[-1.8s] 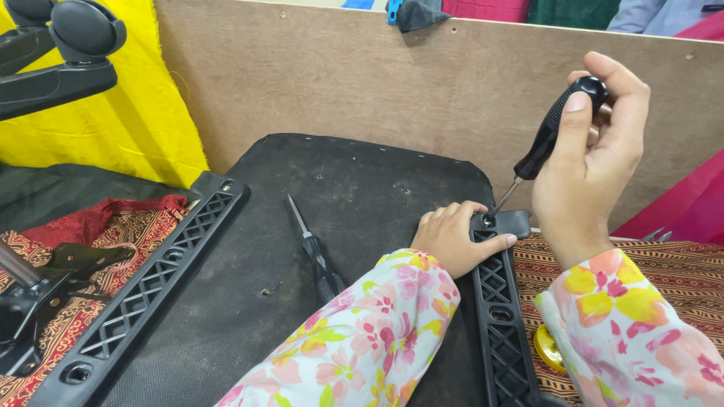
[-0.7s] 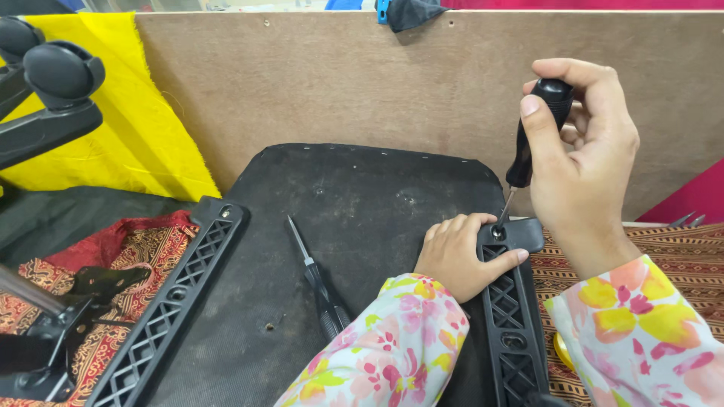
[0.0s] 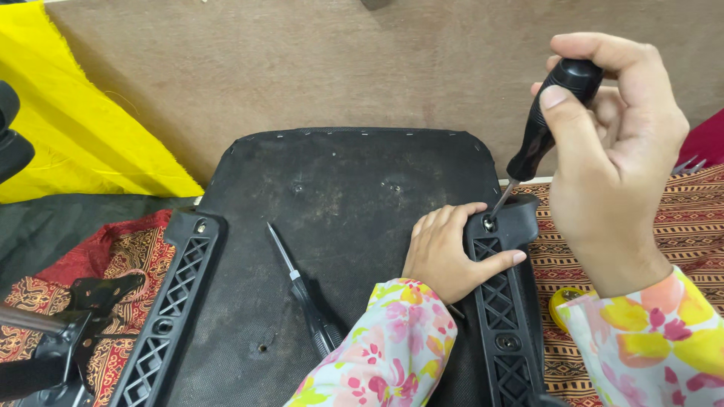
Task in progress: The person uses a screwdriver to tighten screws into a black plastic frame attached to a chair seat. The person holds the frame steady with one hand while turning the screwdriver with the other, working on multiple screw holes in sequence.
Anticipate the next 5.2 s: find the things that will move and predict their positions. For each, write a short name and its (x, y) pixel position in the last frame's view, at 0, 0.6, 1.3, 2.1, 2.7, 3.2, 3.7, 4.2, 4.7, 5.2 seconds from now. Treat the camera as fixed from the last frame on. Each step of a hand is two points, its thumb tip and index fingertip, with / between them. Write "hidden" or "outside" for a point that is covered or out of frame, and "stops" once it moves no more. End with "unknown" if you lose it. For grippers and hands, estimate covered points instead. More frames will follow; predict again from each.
glossy black-handled screwdriver: (537, 138) (546, 142) (555, 145) (571, 151) (566, 155) (568, 151) (551, 147) (551, 145) (543, 148) (538, 132)
right hand: (545, 95)/(563, 65) (582, 84)/(597, 55) (595, 104)/(621, 67) (592, 114)/(638, 77) (591, 111)/(634, 79) (617, 101)/(649, 57) (590, 103)/(607, 70) (581, 98)/(609, 65) (558, 103)/(602, 67) (567, 78)/(607, 13)

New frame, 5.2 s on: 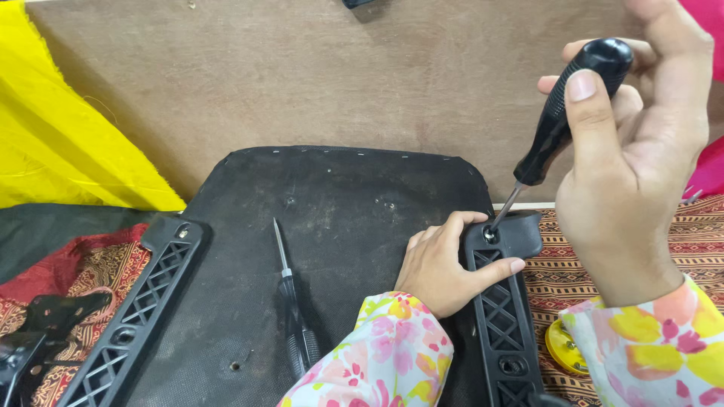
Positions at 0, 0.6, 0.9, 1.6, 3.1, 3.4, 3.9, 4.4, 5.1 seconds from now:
glossy black-handled screwdriver: (546, 141) (560, 146) (556, 151) (566, 153) (579, 145) (569, 154) (568, 155) (577, 166) (578, 176)
silver screw: (490, 233) (495, 233) (494, 233) (497, 231) (498, 234) (498, 234) (499, 238) (497, 250) (492, 256)
right hand: (578, 85)/(617, 22) (602, 77)/(625, 49) (591, 91)/(624, 66) (582, 93)/(638, 61) (631, 75)/(665, 32) (591, 80)/(627, 63) (623, 83)/(625, 46) (623, 112)/(630, 63) (649, 117)/(667, 49)

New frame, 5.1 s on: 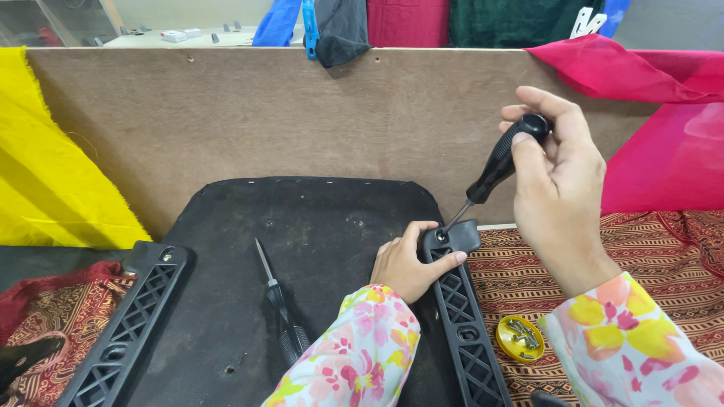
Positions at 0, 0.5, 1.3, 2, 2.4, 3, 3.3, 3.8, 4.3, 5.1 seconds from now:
glossy black-handled screwdriver: (490, 175) (482, 176) (527, 212) (479, 206) (449, 211) (463, 208) (456, 208) (467, 207) (435, 249) (448, 258)
left hand: (463, 257)/(432, 228) (464, 260)/(433, 228) (463, 258)/(430, 233) (461, 258)/(438, 236) (451, 257)/(435, 230) (458, 261)/(433, 224) (457, 258)/(433, 226) (434, 248)/(444, 225) (289, 261)/(297, 245) (383, 330)/(380, 303)
right hand: (522, 137)/(526, 99) (468, 157)/(498, 103) (579, 215)/(565, 223) (449, 230)/(462, 230) (437, 246)/(454, 237) (441, 242)/(456, 226) (443, 238)/(454, 228) (431, 240)/(454, 240) (404, 268)/(414, 280) (435, 261)/(424, 277)

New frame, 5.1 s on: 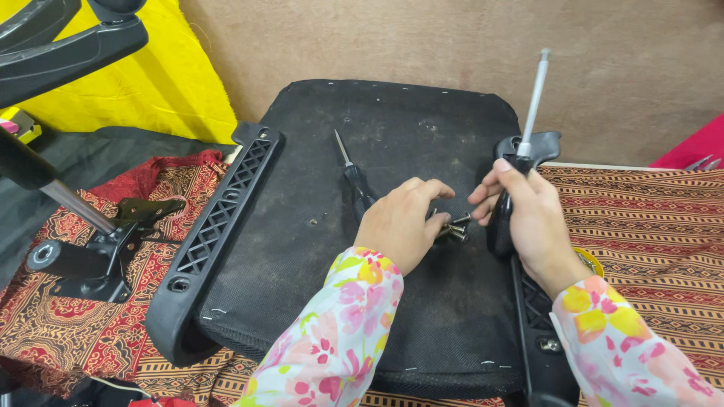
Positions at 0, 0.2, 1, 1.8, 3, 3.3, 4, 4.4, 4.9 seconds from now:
glossy black-handled screwdriver: (520, 164) (565, 167) (591, 231) (605, 239) (703, 314) (716, 322) (693, 343) outside outside
left hand: (446, 220)/(446, 197) (456, 254)/(453, 212) (533, 301)/(519, 239) (562, 338)/(528, 247) (568, 393)/(571, 331) outside/(563, 323) outside/(504, 266) outside/(513, 270) outside/(513, 274)
right hand: (507, 166)/(492, 183) (560, 147)/(539, 166) (545, 239)/(556, 250) (621, 275)/(619, 211) outside outside outside outside (705, 366)/outside

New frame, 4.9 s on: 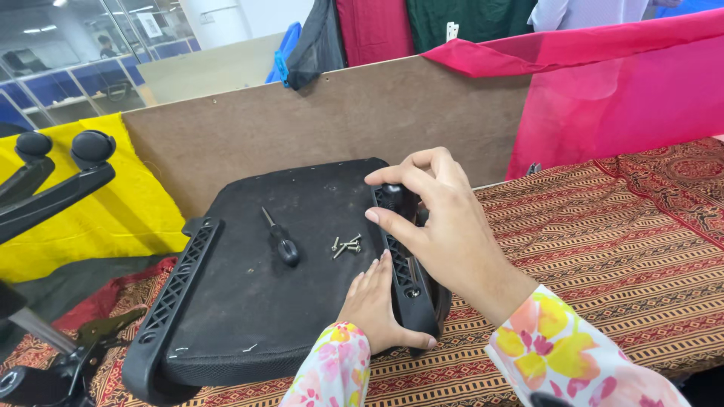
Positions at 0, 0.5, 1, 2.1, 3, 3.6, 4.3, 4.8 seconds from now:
glossy black-handled screwdriver: (400, 215) (399, 206) (407, 195) (413, 229) (423, 231) (437, 234) (415, 211) (367, 228)
left hand: (434, 348)/(380, 252) (437, 343)/(378, 250) (438, 342)/(377, 248) (436, 345)/(377, 248) (433, 344)/(375, 249) (433, 340)/(375, 248) (419, 282)/(380, 242) (374, 265)/(379, 251)
right hand: (372, 214)/(375, 178) (374, 212)/(376, 172) (396, 195)/(387, 162) (408, 184)/(396, 145) (417, 197)/(415, 183) (428, 143)/(435, 178) (444, 209)/(434, 202) (377, 251)/(370, 231)

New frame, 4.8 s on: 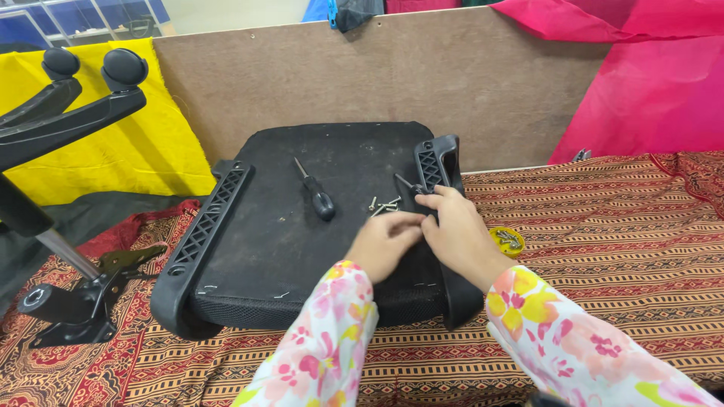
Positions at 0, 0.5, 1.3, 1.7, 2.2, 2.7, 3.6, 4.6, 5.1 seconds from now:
matte black-handled screwdriver: (312, 188) (314, 183) (420, 224) (534, 173) (518, 194) (514, 195) (513, 192) (516, 191) (511, 193)
left hand: (422, 229)/(426, 217) (341, 203)/(306, 192) (423, 210)/(423, 191) (453, 207)/(439, 189) (485, 291)/(464, 241) (484, 290)/(464, 241) (481, 319)/(450, 226) (480, 317)/(464, 227) (483, 319)/(473, 231)
right hand: (427, 216)/(420, 195) (403, 245)/(405, 214) (444, 223)/(416, 169) (510, 158)/(533, 118) (502, 162)/(534, 136) (501, 159)/(534, 141) (503, 126)/(516, 120) (525, 115)/(534, 112) (517, 116)/(527, 112)

